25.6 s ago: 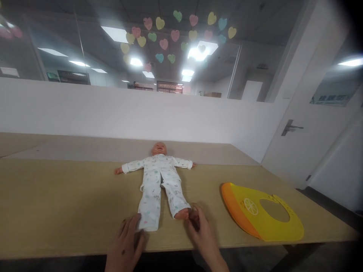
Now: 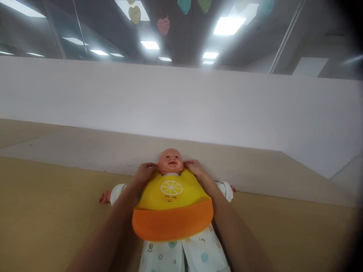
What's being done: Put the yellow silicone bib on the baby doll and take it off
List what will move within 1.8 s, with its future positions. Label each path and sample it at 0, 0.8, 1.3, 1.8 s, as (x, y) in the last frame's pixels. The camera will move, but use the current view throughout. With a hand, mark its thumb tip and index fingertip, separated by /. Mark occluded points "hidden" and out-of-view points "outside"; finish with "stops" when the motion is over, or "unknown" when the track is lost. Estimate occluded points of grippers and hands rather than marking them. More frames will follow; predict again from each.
left hand: (157, 169)/(160, 169) (145, 197)/(147, 192) (140, 209)/(145, 198) (151, 229)/(145, 209)
right hand: (183, 167)/(181, 169) (202, 206)/(196, 200) (206, 203)/(202, 197) (207, 230)/(204, 198)

